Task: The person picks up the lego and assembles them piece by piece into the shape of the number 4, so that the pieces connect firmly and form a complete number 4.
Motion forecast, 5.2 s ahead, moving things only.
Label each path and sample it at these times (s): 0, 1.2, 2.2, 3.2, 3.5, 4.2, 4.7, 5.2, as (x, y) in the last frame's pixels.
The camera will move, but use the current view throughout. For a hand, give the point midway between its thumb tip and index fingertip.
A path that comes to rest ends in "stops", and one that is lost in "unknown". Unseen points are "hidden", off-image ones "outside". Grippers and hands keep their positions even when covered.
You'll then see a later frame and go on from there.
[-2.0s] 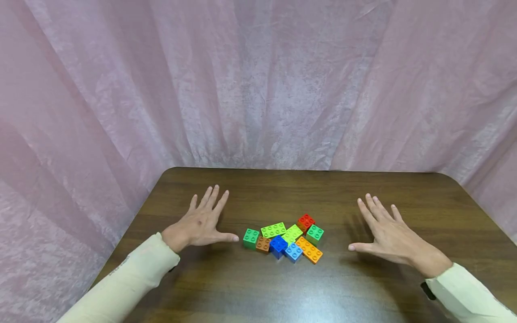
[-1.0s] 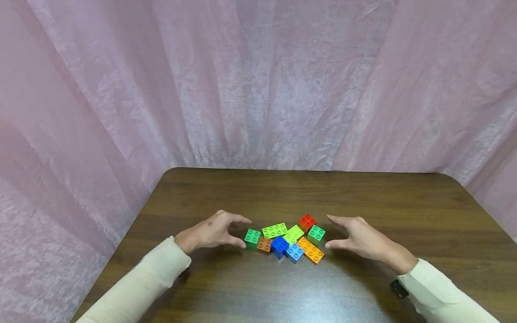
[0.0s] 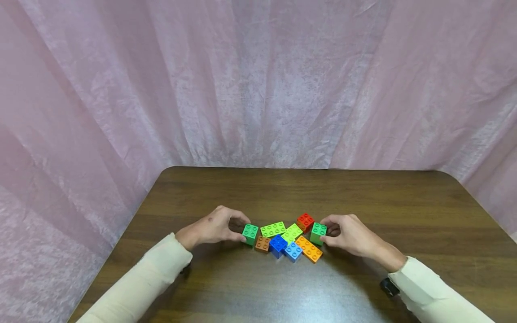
green square brick: (250, 234) (271, 207) (281, 203) (285, 205) (286, 207) (286, 206) (286, 206) (291, 206)
green square brick: (318, 233) (312, 203) (301, 196) stops
left hand: (246, 233) (268, 204) (278, 201) (283, 204) (284, 205) (284, 205) (284, 205) (277, 209)
right hand: (316, 232) (313, 202) (301, 194) (298, 196) (298, 197) (296, 198) (295, 198) (298, 195)

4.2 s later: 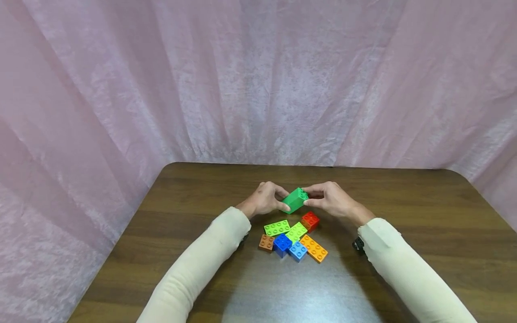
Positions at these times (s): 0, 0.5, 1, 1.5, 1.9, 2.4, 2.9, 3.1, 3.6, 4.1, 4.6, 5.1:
green square brick: (290, 205) (290, 205) (296, 205) (303, 207) stops
long lime green plate: (276, 228) (276, 228) (276, 228) (276, 228) (277, 228) (275, 225) (279, 219) (281, 216) (284, 201) (291, 194) (294, 191) (297, 191)
left hand: (288, 204) (288, 204) (281, 208) (276, 224) (272, 226) (269, 225) (272, 218) (273, 215) (276, 201) (283, 194) (288, 192) (290, 193)

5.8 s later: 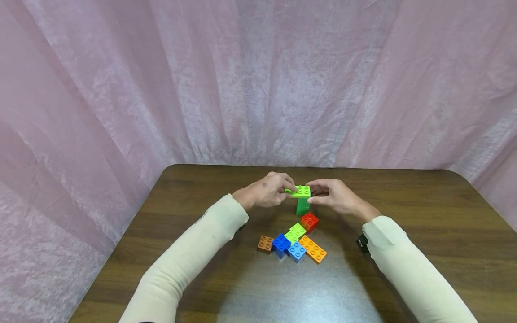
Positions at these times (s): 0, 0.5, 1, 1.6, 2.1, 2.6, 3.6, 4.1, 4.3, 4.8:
long orange plate: (313, 249) (313, 249) (313, 249) (313, 249) (313, 249) (313, 249) (316, 247) (302, 219) (293, 202) (285, 188)
left hand: (292, 194) (293, 194) (293, 194) (286, 203) (297, 226) (310, 242) (311, 245) (298, 218) (289, 203) (280, 189)

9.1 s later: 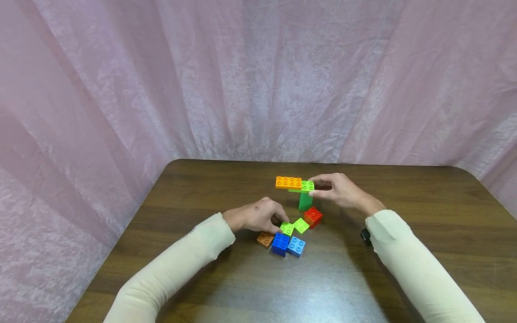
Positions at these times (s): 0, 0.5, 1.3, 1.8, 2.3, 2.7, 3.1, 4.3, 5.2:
small lime green plate: (287, 229) (284, 223) (278, 211) (277, 205) (274, 201) (275, 195) (278, 191) (284, 191) (283, 191)
left hand: (283, 228) (280, 223) (274, 212) (273, 206) (271, 198) (272, 191) (275, 185) (280, 182) (283, 180)

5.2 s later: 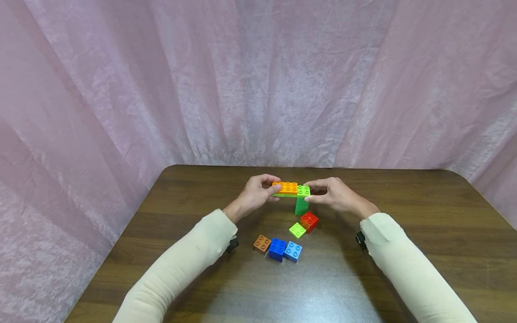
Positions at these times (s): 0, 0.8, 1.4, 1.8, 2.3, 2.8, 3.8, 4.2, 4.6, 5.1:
small lime green plate: (297, 231) (297, 231) (297, 231) (297, 231) (297, 231) (287, 236) (294, 222) (300, 214) (307, 196) (307, 187)
red square brick: (309, 222) (309, 222) (309, 222) (308, 235) (304, 241) (306, 247) stops
right hand: (301, 192) (309, 199) (304, 214) (300, 224) (293, 227) (287, 234) (294, 223) (298, 214) (305, 198) (304, 188)

